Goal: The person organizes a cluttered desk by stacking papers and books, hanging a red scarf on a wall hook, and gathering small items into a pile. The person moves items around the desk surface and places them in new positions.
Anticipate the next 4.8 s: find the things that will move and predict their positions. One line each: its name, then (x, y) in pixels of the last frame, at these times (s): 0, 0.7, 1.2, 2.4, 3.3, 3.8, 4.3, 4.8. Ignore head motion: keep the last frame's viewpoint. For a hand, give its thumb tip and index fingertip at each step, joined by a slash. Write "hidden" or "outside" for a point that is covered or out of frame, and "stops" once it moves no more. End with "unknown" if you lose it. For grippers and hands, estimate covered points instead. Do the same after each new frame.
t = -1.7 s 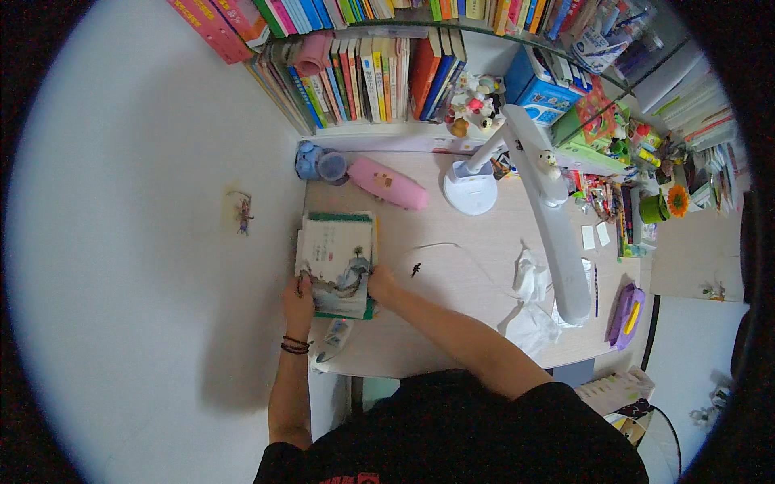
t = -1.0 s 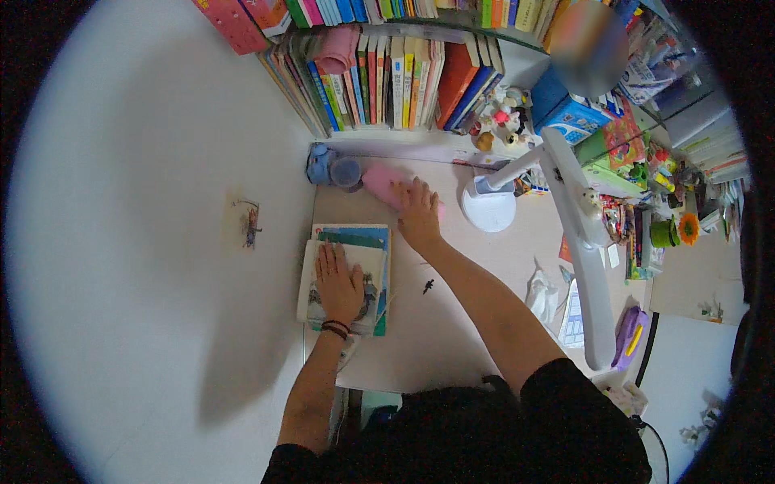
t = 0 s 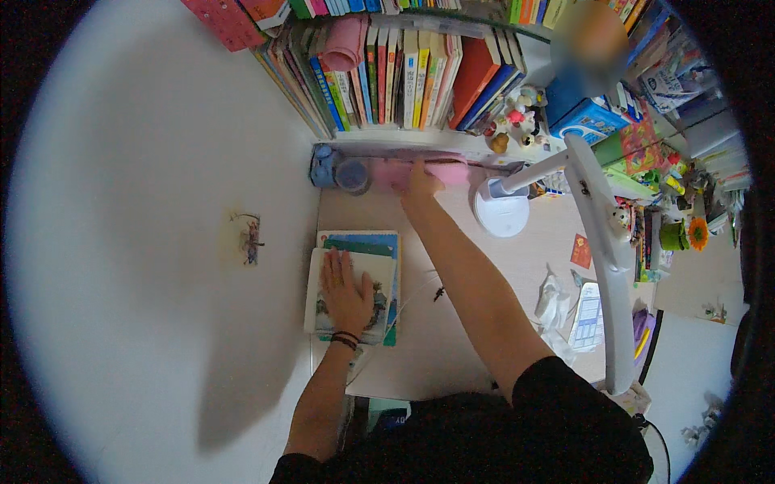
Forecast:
flat white tissue: (549, 362) (549, 362) (557, 359) (611, 343) (613, 324) stops
crumpled white tissue: (552, 301) (552, 301) (552, 301) (531, 304) (521, 343) (545, 345) stops
printed paper sheet: (587, 317) (587, 317) (587, 317) (587, 317) (584, 312) (599, 315) (413, 317) (326, 273)
left hand: (364, 275)/(343, 253) (359, 271)/(339, 250) (342, 272)/(322, 251) (527, 304)/(515, 309) (526, 357)/(514, 347) (563, 362)/(553, 349) (394, 347)/(375, 332) (302, 292)/(284, 277)
right hand: (416, 154)/(418, 162) (473, 329)/(472, 330) (545, 365)/(558, 350) (601, 362)/(608, 345) (560, 339)/(574, 317) (577, 352)/(591, 327) (552, 333)/(556, 311) (575, 299)/(575, 289)

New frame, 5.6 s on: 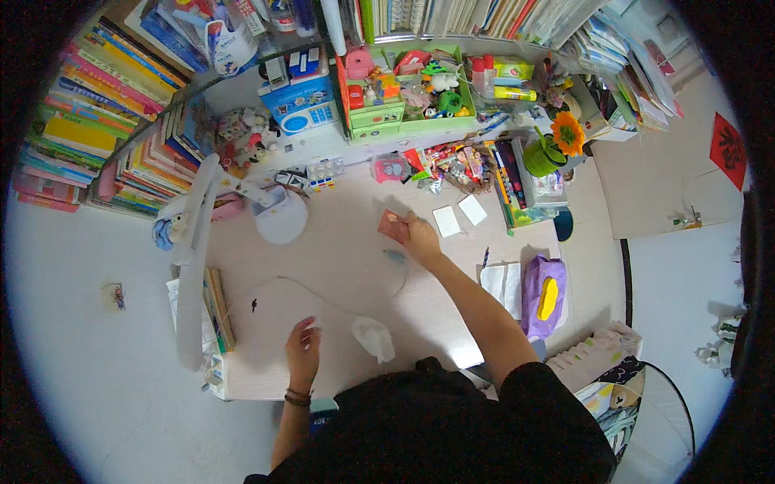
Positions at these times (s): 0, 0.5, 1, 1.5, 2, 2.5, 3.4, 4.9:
square red card: (395, 226) (350, 281) (350, 301) (348, 297) (348, 298) (347, 302) (342, 301) (339, 299)
small pink packet: (390, 168) (390, 168) (386, 184) (360, 261) stops
black sachet: hidden hidden (393, 165) (394, 165) (384, 186) stops
brown decorated headband: (475, 169) (475, 169) (475, 169) (475, 169) (475, 169) (475, 169) (479, 274) (465, 305)
left hand: (317, 334)/(309, 319) (347, 283)/(350, 278) (347, 304)/(349, 300) (343, 301)/(344, 296) (345, 307)/(346, 300) (343, 309)/(343, 303) (336, 302)/(335, 300) (337, 306)/(319, 299)
right hand: (398, 234)/(407, 219) (382, 216)/(381, 200) (374, 229)/(379, 198) (398, 186)/(406, 169) (387, 199)/(398, 184) (412, 190)/(427, 168) (447, 321)/(446, 309) (474, 181)/(482, 184)

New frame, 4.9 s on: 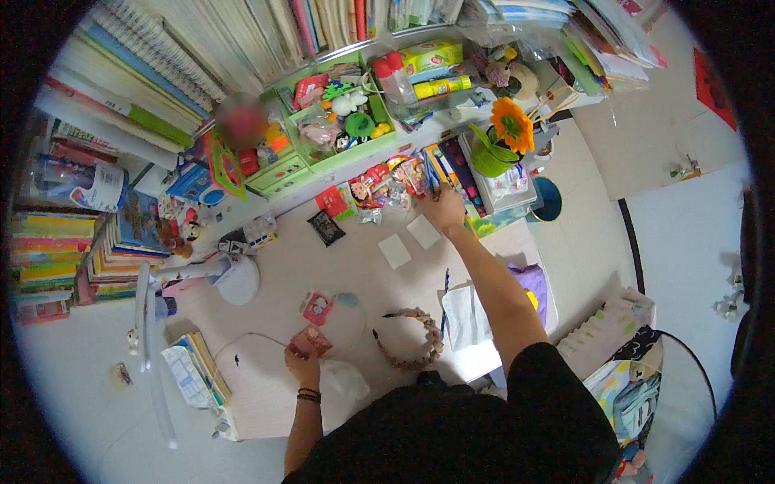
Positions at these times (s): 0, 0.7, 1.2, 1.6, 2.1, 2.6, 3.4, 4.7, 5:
blue pens: (432, 177) (333, 148) stops
bunch of colourful snack packets: (407, 177) hidden hidden (415, 174) (406, 179) (407, 182) (392, 186) (406, 191) (352, 285)
left hand: (313, 346)/(295, 342) (314, 346)/(297, 340) (315, 343)/(300, 340) (320, 345)/(300, 338) (311, 345)/(295, 342) (311, 345)/(294, 341) (308, 343)/(295, 343) (309, 334)/(291, 326) (340, 297)/(333, 280)
right hand: (429, 194)/(439, 194) (371, 149)/(364, 140) (375, 155)/(355, 132) (420, 189)/(427, 174) (380, 229)/(385, 197) (401, 198)/(417, 172) (386, 193)/(398, 168) (404, 205)/(409, 167) (359, 294)/(364, 258)

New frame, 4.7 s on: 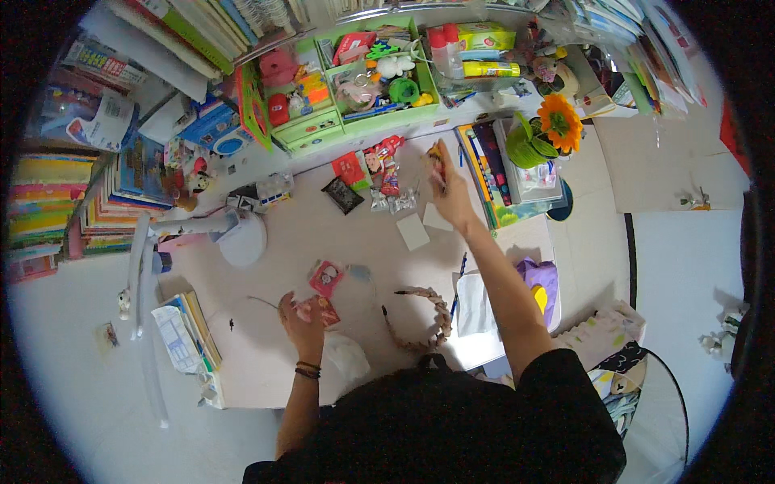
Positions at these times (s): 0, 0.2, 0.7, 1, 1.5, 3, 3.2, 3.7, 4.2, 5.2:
bunch of colourful snack packets: (436, 167) (367, 257) (334, 284) (331, 290) (333, 290) (379, 309) (396, 331) (394, 365) (377, 345) (346, 310)
cartoon girl packet: (380, 154) (380, 154) (380, 154) (380, 154) (376, 166) (451, 320) (442, 416) (483, 482) (405, 440) (348, 327)
green and white snack packet: hidden hidden hidden hidden hidden (417, 268) (399, 301) (405, 347) hidden hidden
long red snack packet: (390, 178) (390, 178) (390, 178) (386, 164) (406, 214) (406, 214) (406, 214) (406, 214) (406, 214) (393, 229)
left hand: (314, 303)/(296, 293) (355, 268)/(349, 249) (321, 270)/(342, 257) (318, 278)/(341, 266) (320, 278)/(345, 260) (371, 297)/(382, 261) (396, 313)/(405, 269) (387, 358)/(414, 295) (366, 327)/(387, 291) (329, 297)/(348, 271)
right hand: (433, 181)/(445, 143) (375, 267)/(386, 230) (384, 213)/(387, 196) (381, 197)/(383, 170) (396, 180)/(393, 165) (423, 289)/(425, 270) (425, 324)/(425, 302) (465, 353)/(470, 324) (397, 364)/(396, 338) (403, 248)/(404, 232)

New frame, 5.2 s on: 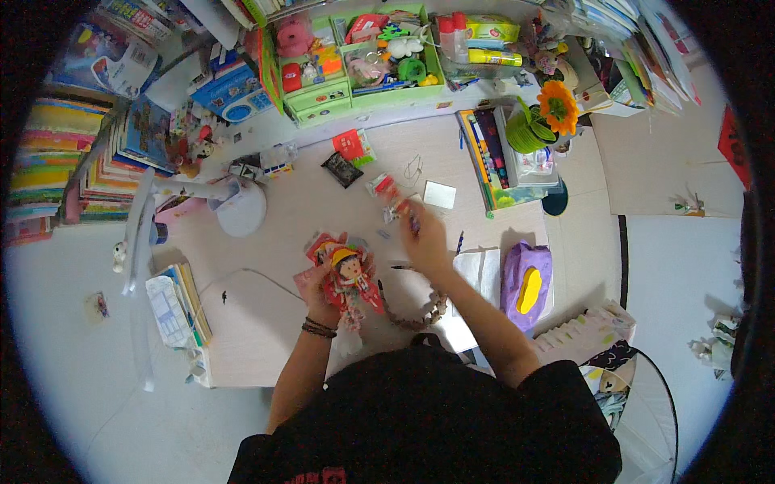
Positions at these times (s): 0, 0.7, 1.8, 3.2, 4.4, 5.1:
black sachet: (341, 169) (341, 169) (363, 197) (488, 304) (413, 349) (397, 351)
red sachet: (349, 144) (349, 144) (345, 182) (455, 253) (399, 309) (382, 330)
bright green sachet: (364, 151) (364, 151) (352, 206) (459, 305) hidden hidden
bunch of colourful snack packets: (343, 278) (315, 268) (309, 280) (344, 332) (379, 325) (374, 350)
cartoon girl packet: (351, 273) (315, 253) (307, 268) (339, 316) hidden hidden
long red snack packet: (392, 200) (318, 281) (306, 298) (354, 357) hidden hidden
left hand: (327, 264)/(346, 240) (303, 273)/(323, 232) (288, 295)/(319, 247) (322, 344)/(356, 286) (375, 311)/(398, 281) (364, 341)/(381, 300)
right hand: (401, 220)/(402, 206) (351, 197)/(358, 188) (363, 177)/(347, 169) (490, 259)/(438, 257) (397, 339)/(404, 315) (381, 352)/(396, 315)

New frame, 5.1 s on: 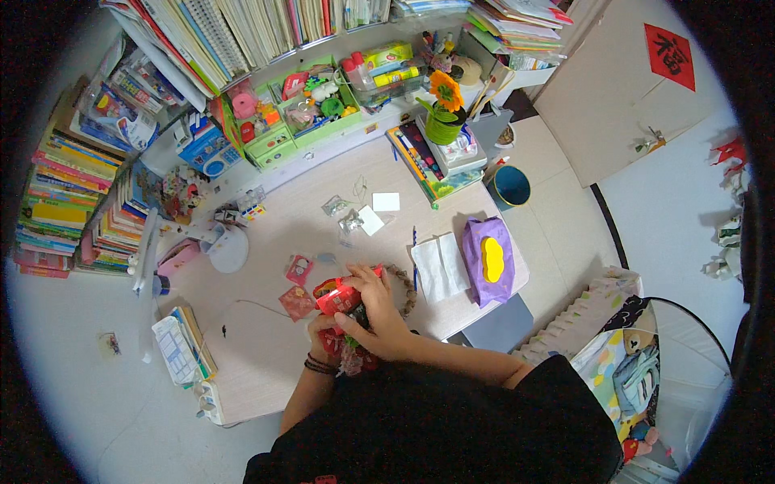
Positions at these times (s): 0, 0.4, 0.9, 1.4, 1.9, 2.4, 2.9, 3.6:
black sachet: (358, 317) (358, 320) (358, 324) (341, 339) (339, 323) (334, 324) (330, 325) (307, 309)
red sachet: (340, 299) (355, 318) (334, 304) (322, 321) (323, 320) (316, 330) (310, 339) (293, 325)
bright green sachet: hidden (360, 348) hidden hidden hidden hidden (341, 345) (320, 332)
bunch of colourful snack packets: (345, 329) (349, 336) (341, 339) (331, 334) (338, 338) (344, 340) (330, 335) (307, 316)
long red snack packet: hidden hidden hidden hidden hidden hidden (347, 363) (326, 348)
left hand: (332, 318)/(343, 285) (338, 328)/(358, 297) (326, 321)/(344, 285) (313, 314)/(337, 287) (314, 317)/(334, 297) (330, 314)/(348, 295) (311, 315)/(323, 289) (292, 306)/(306, 280)
right hand: (341, 316)/(347, 282) (368, 280)/(366, 273) (337, 329)/(338, 294) (319, 352)/(311, 315) (321, 332)/(325, 299) (328, 323)/(339, 275) (314, 293)/(319, 263) (338, 219)/(336, 211)

